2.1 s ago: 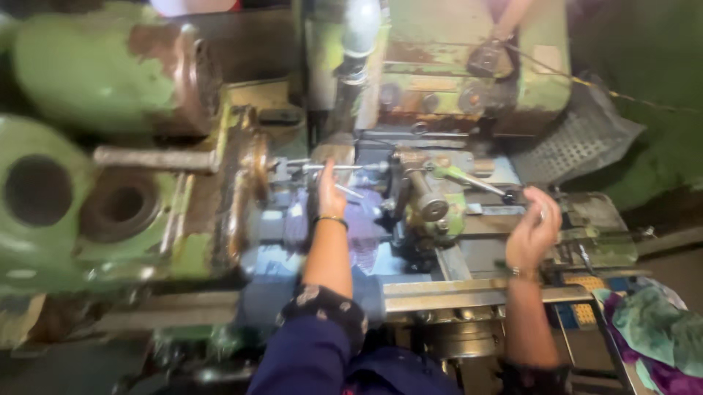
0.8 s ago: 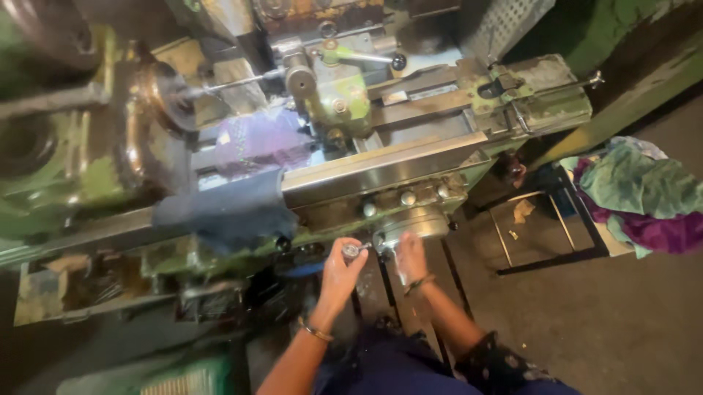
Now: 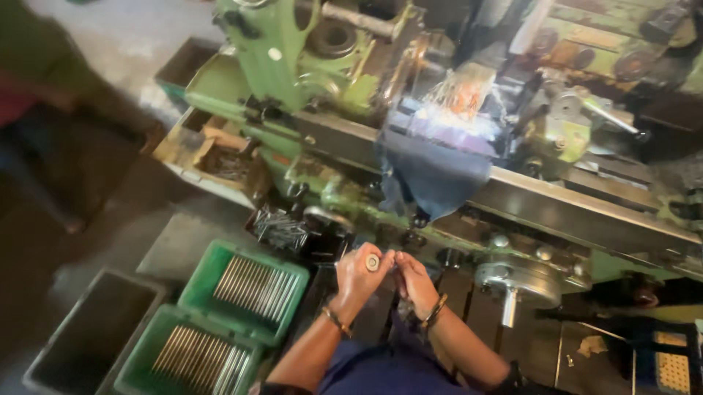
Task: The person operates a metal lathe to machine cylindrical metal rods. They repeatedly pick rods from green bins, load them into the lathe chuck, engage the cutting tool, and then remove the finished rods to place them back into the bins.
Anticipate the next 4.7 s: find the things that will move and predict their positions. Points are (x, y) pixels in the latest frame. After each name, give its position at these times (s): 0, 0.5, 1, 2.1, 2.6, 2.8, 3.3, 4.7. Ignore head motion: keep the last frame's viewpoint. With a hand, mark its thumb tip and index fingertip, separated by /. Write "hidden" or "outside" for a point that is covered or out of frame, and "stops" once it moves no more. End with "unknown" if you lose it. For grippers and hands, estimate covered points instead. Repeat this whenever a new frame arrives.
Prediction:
steel rod: (372, 262) (308, 263) (299, 245) hidden hidden hidden hidden hidden
metal driving dog clamp: (373, 262) (311, 262) (310, 244) (389, 276) (370, 264) (364, 266) (353, 276) (419, 266)
small metal wrench: hidden hidden hidden (398, 320) (383, 304) (379, 305) (368, 315) (437, 298)
left hand: (394, 254)/(378, 258) (323, 249)/(316, 257) (307, 247)/(303, 241) (227, 265)/(238, 267) (217, 310)/(206, 306) (213, 337)/(205, 324) (181, 313)/(172, 308) (417, 253)/(423, 258)
right hand: (401, 255)/(390, 268) (339, 255)/(334, 265) (335, 246)/(333, 246) (399, 275)/(399, 277) (382, 268)/(386, 270) (377, 269)/(379, 270) (369, 281)/(368, 278) (446, 275)/(429, 282)

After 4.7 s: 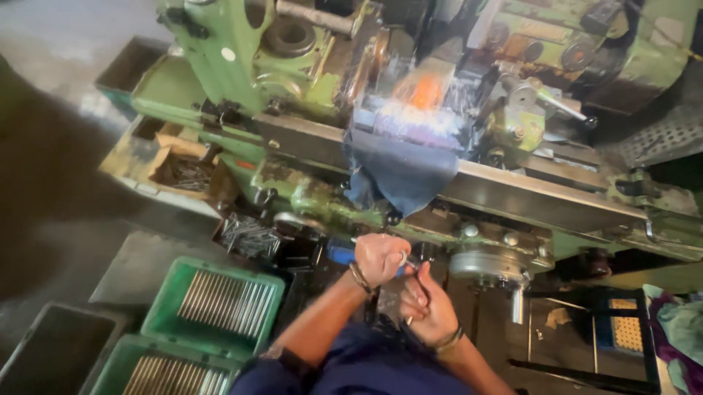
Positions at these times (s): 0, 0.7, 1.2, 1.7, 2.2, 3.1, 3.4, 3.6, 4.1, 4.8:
steel rod: hidden hidden hidden hidden hidden (437, 72) (437, 72) (437, 72) (439, 91) (442, 92)
steel rod: (376, 294) (387, 300) (389, 301) (406, 305) (427, 250) (354, 254) (406, 157) (458, 80) hidden hidden
metal driving dog clamp: (402, 260) (401, 264) (404, 266) (406, 260) (429, 247) (327, 254) (372, 136) (431, 57) hidden hidden
small metal wrench: (421, 289) (413, 269) (417, 272) (441, 261) (470, 252) (582, 171) (617, 144) hidden hidden hidden
tailstock lever with black knob: (564, 108) (564, 108) (564, 108) (564, 108) (564, 108) (564, 108) (564, 108) (564, 97) (539, 112) (545, 113)
left hand: (400, 247)/(405, 251) (384, 237)/(402, 264) (390, 237)/(408, 264) (421, 255)/(412, 266) (453, 246)/(438, 245) (337, 250)/(329, 242) (391, 155)/(383, 147) (445, 74)/(444, 77) (430, 85)/(432, 96) (435, 86)/(436, 94)
right hand: (428, 266)/(412, 274) (416, 281)/(425, 273) (418, 282)/(428, 273) (430, 260)/(438, 254) (462, 250)/(478, 241) (582, 205)/(569, 201) (615, 134)/(610, 124) (589, 107)/(587, 101) (557, 126)/(559, 119) (562, 127)/(564, 120)

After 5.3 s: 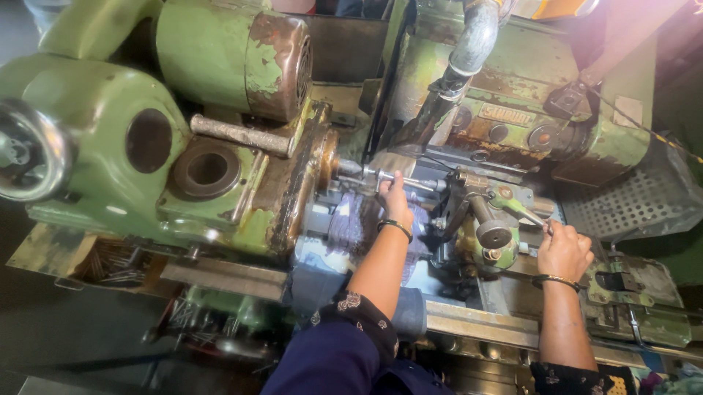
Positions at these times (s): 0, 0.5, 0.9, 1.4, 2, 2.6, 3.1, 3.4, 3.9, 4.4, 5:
steel rod: (410, 182) (406, 182) (394, 199) (390, 201) (385, 202) (397, 201) (442, 207) (535, 352) outside outside outside
metal driving dog clamp: (378, 178) (375, 177) hidden hidden hidden hidden hidden (529, 312) (473, 393) outside outside
tailstock lever with black knob: (527, 215) (523, 220) (523, 222) (522, 220) (518, 220) (546, 221) stops
left hand: (397, 173)/(399, 179) (396, 171)/(398, 180) (390, 166)/(390, 172) (381, 167)/(380, 174) (380, 170)/(379, 174) (385, 173)/(384, 174) (440, 179)/(431, 165) (562, 339)/(548, 289) outside/(475, 387) outside outside
right hand: (547, 234)/(550, 226) (543, 233)/(547, 227) (540, 239)/(546, 239) (540, 237)/(548, 236) (536, 237)/(542, 240) (589, 258)/(583, 250) (581, 379)/(576, 368) (525, 369)/(531, 356) (538, 370)/(533, 362) (452, 387)/(438, 391) outside

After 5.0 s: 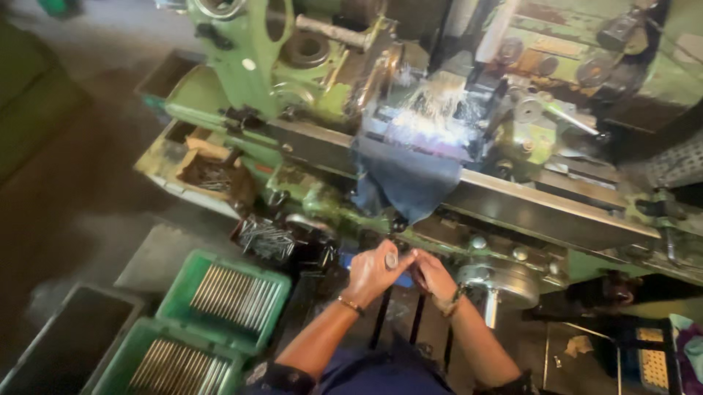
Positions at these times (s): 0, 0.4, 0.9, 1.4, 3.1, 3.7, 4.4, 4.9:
steel rod: (391, 260) (325, 258) (294, 254) (245, 282) hidden hidden hidden hidden
steel rod: hidden hidden hidden hidden (270, 243) (368, 260) (402, 255) (402, 294)
metal driving dog clamp: (392, 260) (328, 258) (301, 253) (325, 254) (320, 266) (371, 260) (405, 256) (418, 258)
small metal wrench: hidden hidden hidden (338, 295) (341, 275) (397, 275) (429, 292) (437, 266)
left hand: (411, 257)/(391, 255) (342, 247)/(334, 256) (302, 250)/(298, 250) (245, 287)/(248, 274) (263, 251)/(265, 253) (356, 243)/(380, 253) (401, 235)/(410, 249) (409, 233)/(423, 260)
right hand: (415, 253)/(410, 265) (360, 250)/(355, 260) (324, 253)/(323, 254) (340, 258)/(340, 257) (337, 272)/(337, 269) (388, 271)/(388, 267) (441, 277)/(423, 287) (439, 274)/(446, 268)

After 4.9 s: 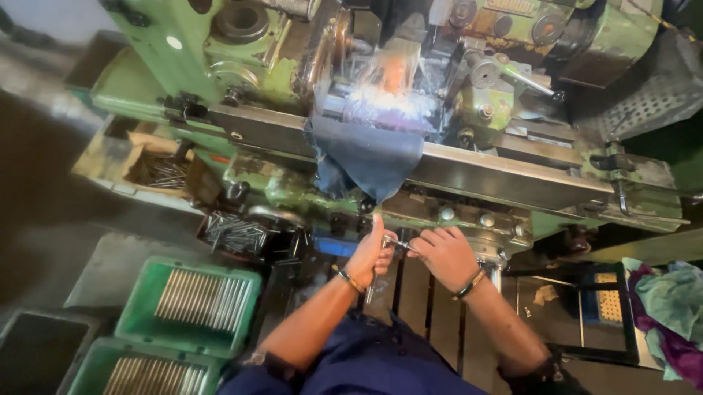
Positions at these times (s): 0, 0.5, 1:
steel rod: (375, 278) (411, 280) (433, 260)
metal driving dog clamp: (388, 240) (409, 236) (428, 224)
small metal wrench: (406, 247) (444, 230) (473, 220)
left hand: (376, 215)/(393, 241) (428, 230)/(420, 241) (452, 220)/(442, 221)
right hand: (409, 255)/(415, 248) (439, 234)/(441, 223) (460, 221)/(473, 213)

